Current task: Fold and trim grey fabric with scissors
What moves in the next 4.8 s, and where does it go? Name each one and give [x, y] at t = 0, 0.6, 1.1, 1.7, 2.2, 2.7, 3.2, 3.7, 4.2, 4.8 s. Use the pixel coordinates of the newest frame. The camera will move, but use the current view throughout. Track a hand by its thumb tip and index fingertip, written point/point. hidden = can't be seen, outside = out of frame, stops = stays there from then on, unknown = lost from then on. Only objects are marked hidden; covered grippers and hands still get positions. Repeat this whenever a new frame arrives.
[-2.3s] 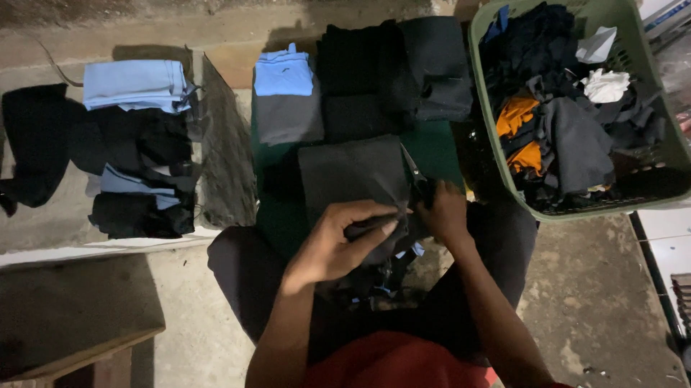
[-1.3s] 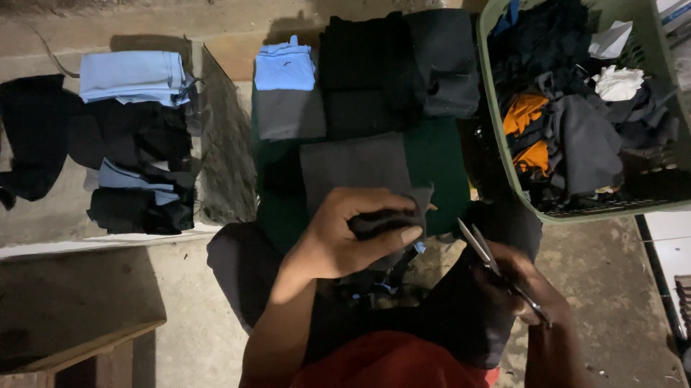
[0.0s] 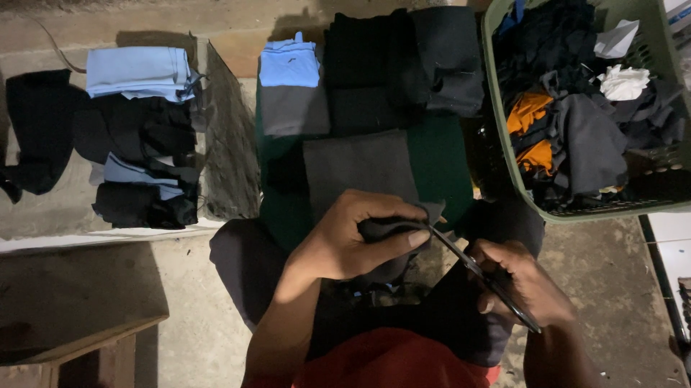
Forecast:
black-handled scissors: [480, 274] [479, 271] [476, 271] [475, 275] [498, 192] [489, 191] [507, 191] [451, 246] [442, 178] [443, 191]
grey fabric piece: [391, 231] [390, 230] [388, 230] [387, 230] [385, 237] [379, 237] [379, 238] [361, 233] [358, 235] [371, 225]
left hand: [422, 237]/[430, 224] [425, 237]/[436, 221] [422, 236]/[431, 225] [416, 236]/[423, 219] [413, 237]/[428, 219] [404, 240]/[419, 224] [410, 240]/[424, 224] [374, 210]/[381, 200] [371, 206]/[382, 193] [375, 195]/[387, 179]
right hand: [478, 302]/[478, 280] [467, 294]/[475, 280] [463, 295]/[474, 282] [469, 314]/[468, 279] [452, 207]/[424, 216] [436, 208]/[448, 221] [443, 205]/[461, 246] [433, 239]/[448, 241] [433, 183]/[451, 197] [404, 224]/[388, 198]

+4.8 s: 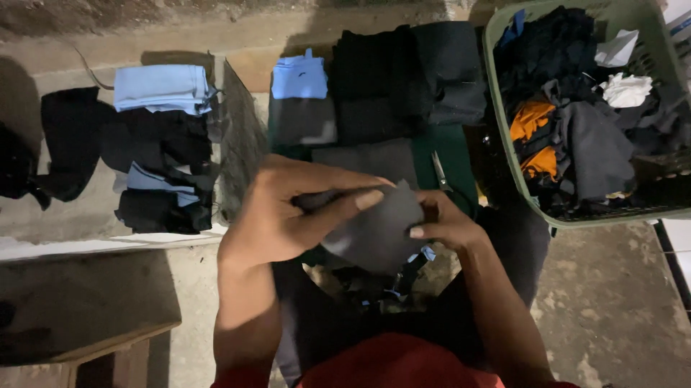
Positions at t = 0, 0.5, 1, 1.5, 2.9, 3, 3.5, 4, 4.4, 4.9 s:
grey fabric piece: [373, 228] [358, 174] [386, 143] [404, 184] [358, 112] [357, 106] [371, 172] [378, 299] [354, 214] [363, 204]
left hand: [371, 196]/[383, 181] [293, 139]/[294, 126] [283, 119]/[282, 109] [406, 200]/[398, 123] [268, 90]/[272, 97] [266, 87]/[268, 94] [272, 174]/[269, 185] [299, 288]/[296, 285] [302, 191]/[302, 194] [311, 169]/[310, 173]
right hand: [407, 229]/[391, 205] [431, 184]/[449, 166] [481, 98]/[489, 111] [402, 150]/[405, 144] [468, 56]/[470, 52] [468, 51]/[468, 43] [503, 144]/[491, 137] [485, 274]/[479, 256] [412, 171]/[408, 168] [393, 151]/[395, 149]

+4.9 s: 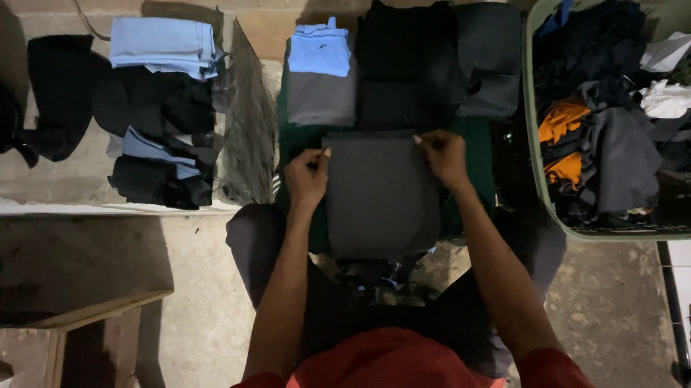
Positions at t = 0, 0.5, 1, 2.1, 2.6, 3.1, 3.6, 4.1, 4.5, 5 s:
grey fabric piece: [381, 194] [383, 194] [403, 194] stops
grey fabric piece: [624, 157] [624, 157] [624, 157] [622, 157] [676, 160] [682, 202] [680, 242] [653, 224] [657, 237] [587, 227]
left hand: [327, 149]/[325, 153] [325, 149]/[321, 151] [382, 192]/[375, 166] [402, 192]/[376, 158] [408, 199]/[386, 162] [510, 193]/[498, 159] [577, 175]/[579, 156] [577, 151]/[577, 138] [568, 194]/[550, 132] [550, 175]/[549, 151]
right hand: [416, 139]/[418, 136] [412, 136]/[417, 137] [382, 172]/[389, 155] [588, 185]/[619, 184] [689, 165]/[671, 173] outside outside [642, 234]/[623, 238] [653, 204]/[625, 204] [618, 214]/[583, 206]

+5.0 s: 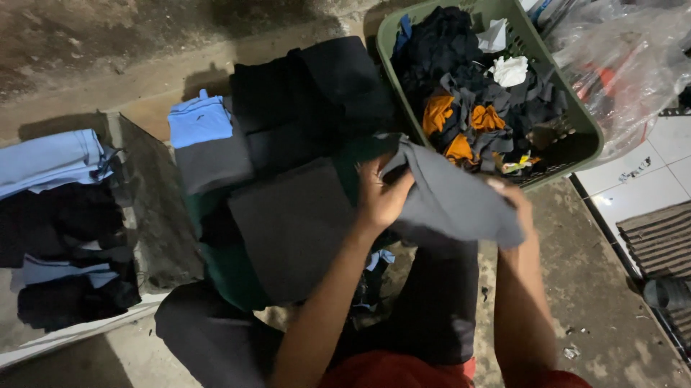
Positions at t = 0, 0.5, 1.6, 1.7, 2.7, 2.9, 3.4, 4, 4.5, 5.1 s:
black-handled scissors: [370, 195] [370, 195] [370, 195] [370, 195] [370, 195] [370, 195] [370, 195] [370, 195] [375, 192] [411, 195]
grey fabric piece: [448, 199] [415, 198] [404, 201] [405, 198] [366, 213] [365, 212] [351, 222] [346, 232] [297, 237] [288, 236]
left hand: [423, 165]/[414, 146] [425, 203]/[423, 161] [405, 193]/[412, 181] [400, 194]/[406, 183] [390, 220]/[381, 207] [388, 219]/[385, 209] [390, 218]/[393, 204] [373, 208]/[377, 196] [328, 223]/[330, 213] [334, 218]/[339, 199]
right hand: [486, 178]/[465, 179] [418, 216]/[424, 183] [427, 172]/[423, 187] [435, 172]/[425, 185] [393, 216]/[388, 206] [399, 211]/[394, 206] [397, 202]/[394, 201] [412, 160]/[393, 165] [374, 218]/[389, 188] [407, 214]/[407, 187]

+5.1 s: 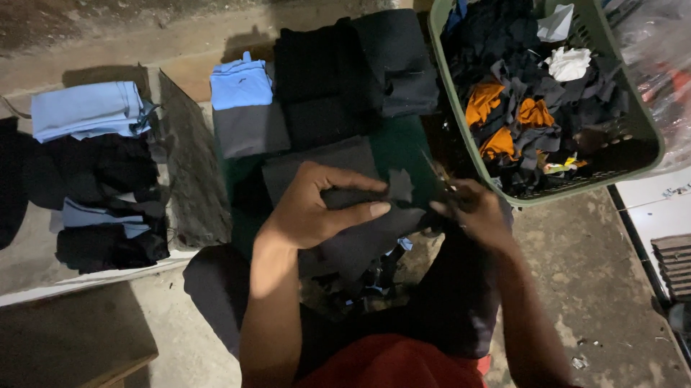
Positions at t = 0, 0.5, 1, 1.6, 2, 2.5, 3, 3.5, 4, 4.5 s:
black-handled scissors: [449, 190] [474, 252] [464, 258] [466, 256] [466, 255] [466, 257] [482, 253] [464, 186] [415, 168] [411, 175]
grey fabric piece: [365, 232] [374, 235] [376, 238] [381, 240] [384, 241] [382, 242] [405, 236] [361, 258] [346, 296] [366, 280]
left hand: [379, 207]/[386, 188] [407, 212]/[418, 181] [416, 221]/[437, 159] [424, 217]/[450, 159] [425, 220]/[448, 167] [425, 220]/[448, 167] [442, 217]/[469, 161] [383, 261]/[397, 202] [370, 304]/[382, 267] [384, 267]/[376, 227]
right hand: [442, 209]/[445, 180] [480, 290]/[448, 225] [464, 300]/[436, 235] [461, 290]/[448, 233] [463, 286]/[458, 235] [456, 277]/[448, 235] [466, 268]/[458, 244] [451, 190]/[458, 184] [408, 174]/[424, 178] [404, 222]/[418, 218]

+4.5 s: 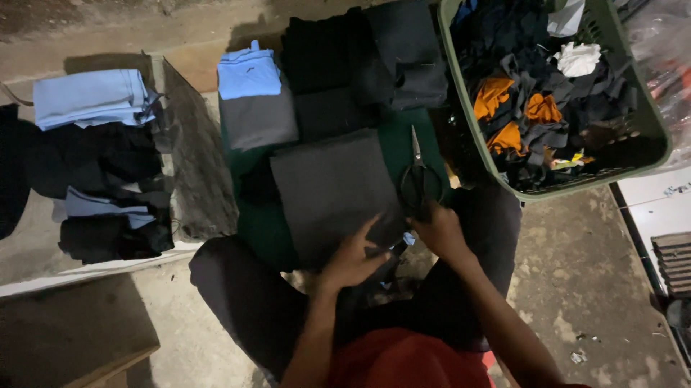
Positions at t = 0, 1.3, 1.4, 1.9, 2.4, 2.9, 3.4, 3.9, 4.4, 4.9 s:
grey fabric piece: [367, 275] [374, 273] [372, 268] [343, 214] [349, 171] [310, 191] [287, 125] [284, 128] [287, 120] [258, 116]
left hand: [386, 261]/[378, 222] [392, 274]/[401, 234] [392, 269]/[402, 229] [339, 242]/[330, 183] [254, 208]/[261, 187] [214, 161]/[223, 165] [158, 103]/[179, 118] [171, 51]/[195, 59] [182, 29]/outside [127, 31]/[158, 22]
right hand: [405, 217]/[420, 214] [406, 290]/[385, 239] [400, 294]/[377, 245] [387, 206]/[393, 210] [414, 121]/[408, 122] [380, 167]/[381, 162] [377, 107]/[391, 107] [371, 98]/[391, 116] [345, 143]/[337, 138] [345, 147]/[340, 132]

